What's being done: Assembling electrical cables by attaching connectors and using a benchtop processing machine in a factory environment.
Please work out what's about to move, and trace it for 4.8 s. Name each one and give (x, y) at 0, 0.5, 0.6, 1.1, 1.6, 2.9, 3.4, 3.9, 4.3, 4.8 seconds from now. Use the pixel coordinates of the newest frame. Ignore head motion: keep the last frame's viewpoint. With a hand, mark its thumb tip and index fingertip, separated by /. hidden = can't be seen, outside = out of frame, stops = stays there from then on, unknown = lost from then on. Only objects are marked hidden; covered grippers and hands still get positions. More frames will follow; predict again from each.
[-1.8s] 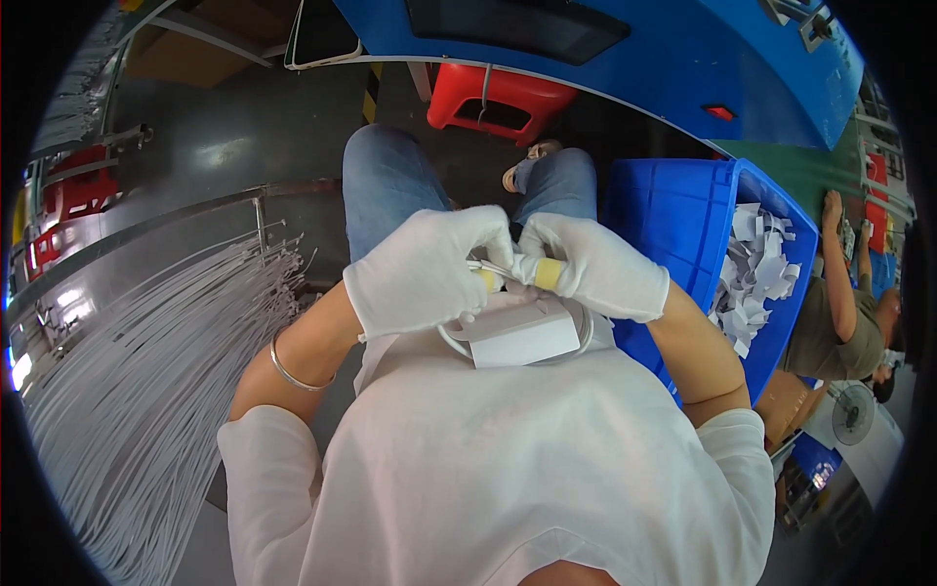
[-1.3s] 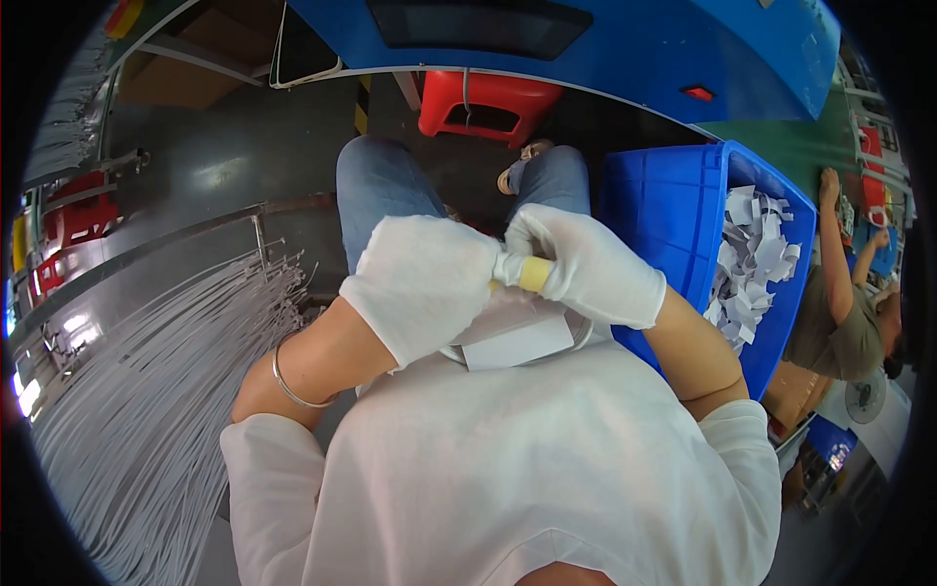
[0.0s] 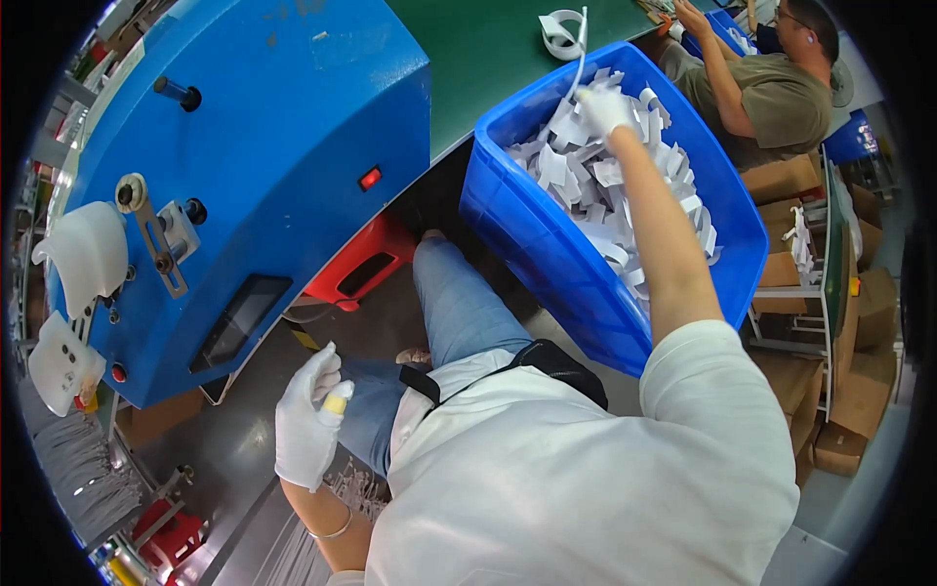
white paper cable sleeve: hidden (604, 174) (617, 162) (274, 264) (86, 262) (114, 209) (59, 326) stops
white cable: hidden hidden hidden hidden hidden outside (139, 535) (214, 523) (191, 380) (168, 305)
left hand: (352, 388)/(329, 350) (341, 382)/(328, 350) (343, 371)/(328, 334) (152, 365)/(103, 330) (40, 360)/(31, 323) (131, 530)/(120, 542) (184, 486)/(175, 482) outside (198, 528)/(233, 505) (86, 438)/(98, 421)
right hand: (567, 98)/(577, 95) (618, 194)/(614, 191) (630, 188)/(621, 178) (349, 193)/(345, 218) (54, 226)/(66, 194) (69, 166)/(49, 183) unknown

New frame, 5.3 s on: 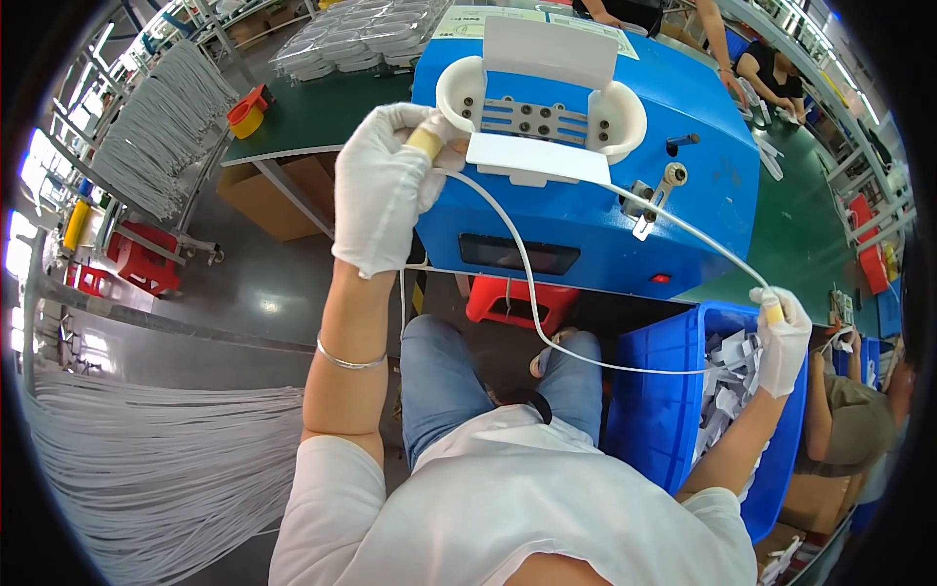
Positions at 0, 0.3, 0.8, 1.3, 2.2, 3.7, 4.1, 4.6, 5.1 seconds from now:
white cable: (685, 230) (735, 238) (772, 305) (781, 199) (703, 184) (529, 113) stops
left hand: (442, 112)/(446, 121) (455, 127)/(442, 128) (299, 200)/(284, 162) (456, 358)/(473, 336) (492, 380)/(496, 367) (433, 52)/(454, 44) (504, 62)/(510, 45) (506, 52)/(515, 16) (502, 68)/(512, 42)
right hand: (770, 290)/(759, 294) (804, 266)/(791, 272) (781, 175)/(772, 180) (803, 239)/(795, 247) (751, 231)/(744, 244) (619, 51)/(605, 37) (595, 84)/(588, 66) (557, 59)/(543, 43) (581, 65)/(559, 52)

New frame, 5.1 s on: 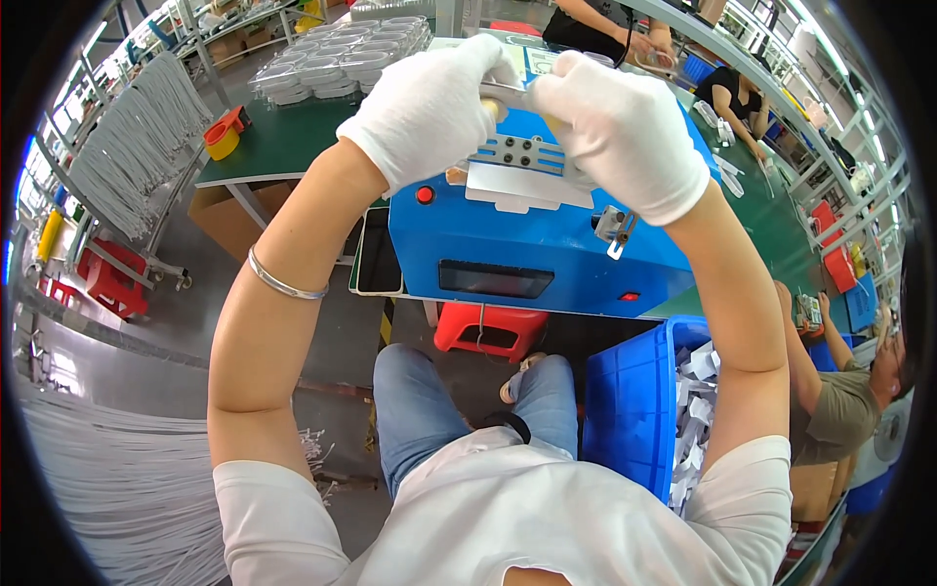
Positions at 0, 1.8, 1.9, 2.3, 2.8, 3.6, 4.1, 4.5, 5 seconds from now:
white paper cable sleeve: (520, 149) (734, 243) (746, 272) stops
white cable: (520, 146) (738, 260) (744, 280) stops
white paper cable sleeve: hidden hidden hidden hidden (676, 397) (646, 386) (543, 137) (517, 140) (508, 137)
left hand: (485, 102)/(495, 77) (420, 260)/(404, 205) (424, 262)/(406, 209) (442, 267)/(423, 227) (517, 316)/(506, 278) (654, 261)/(643, 233) (453, 100)/(458, 80) (443, 99)/(436, 88) (475, 198)/(487, 209)
right hand: (559, 100)/(540, 88) (756, 257)/(744, 261) (736, 312)/(737, 304) (671, 392)/(673, 390) (668, 412)/(673, 404) (691, 376)/(709, 357) (662, 143)/(646, 111) (599, 132)/(588, 124) (554, 91)/(550, 100)

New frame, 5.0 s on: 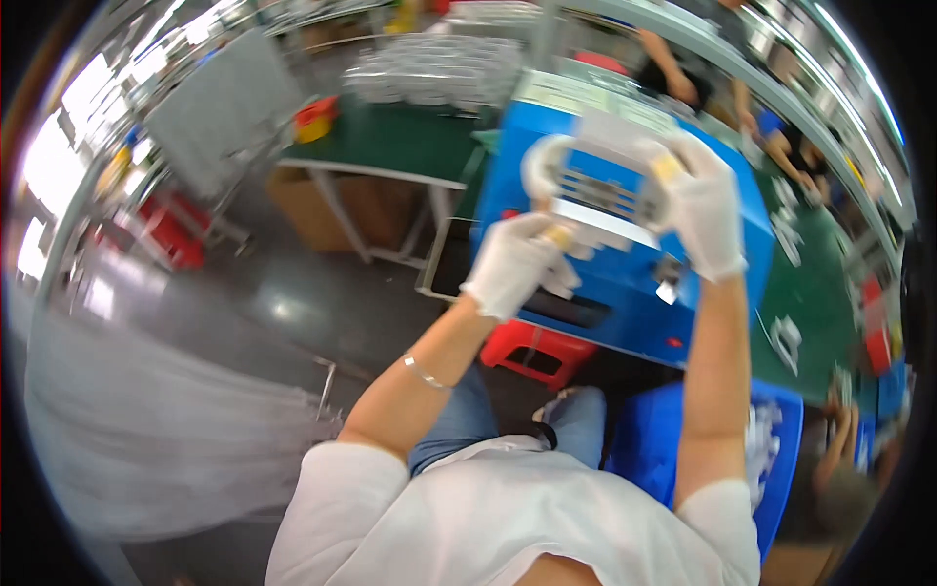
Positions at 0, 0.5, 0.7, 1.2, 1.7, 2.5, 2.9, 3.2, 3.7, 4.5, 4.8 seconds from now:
white cable: hidden hidden (85, 325) (356, 306) (491, 386) (644, 288) (705, 300) (708, 307) (754, 392) (766, 285) (720, 267)
left hand: (569, 229)/(576, 241) (96, 349)/(81, 367) (97, 338)/(96, 343) (565, 424)/(562, 417) (196, 347)/(235, 351) (528, 197)/(520, 209) (543, 176)/(542, 183) (540, 183)/(537, 187) (504, 200)/(483, 158) (541, 396)/(551, 381) (549, 423)/(557, 407)
right hand: (652, 151)/(647, 157) (730, 274)/(718, 244) (718, 286)/(702, 260) (424, 389)/(397, 341) (746, 367)/(712, 352) (734, 381)/(726, 391) (764, 364)/(756, 367) (764, 361)/(758, 367) (791, 274)/(784, 269) (799, 323)/(795, 329) (759, 308)/(750, 319)

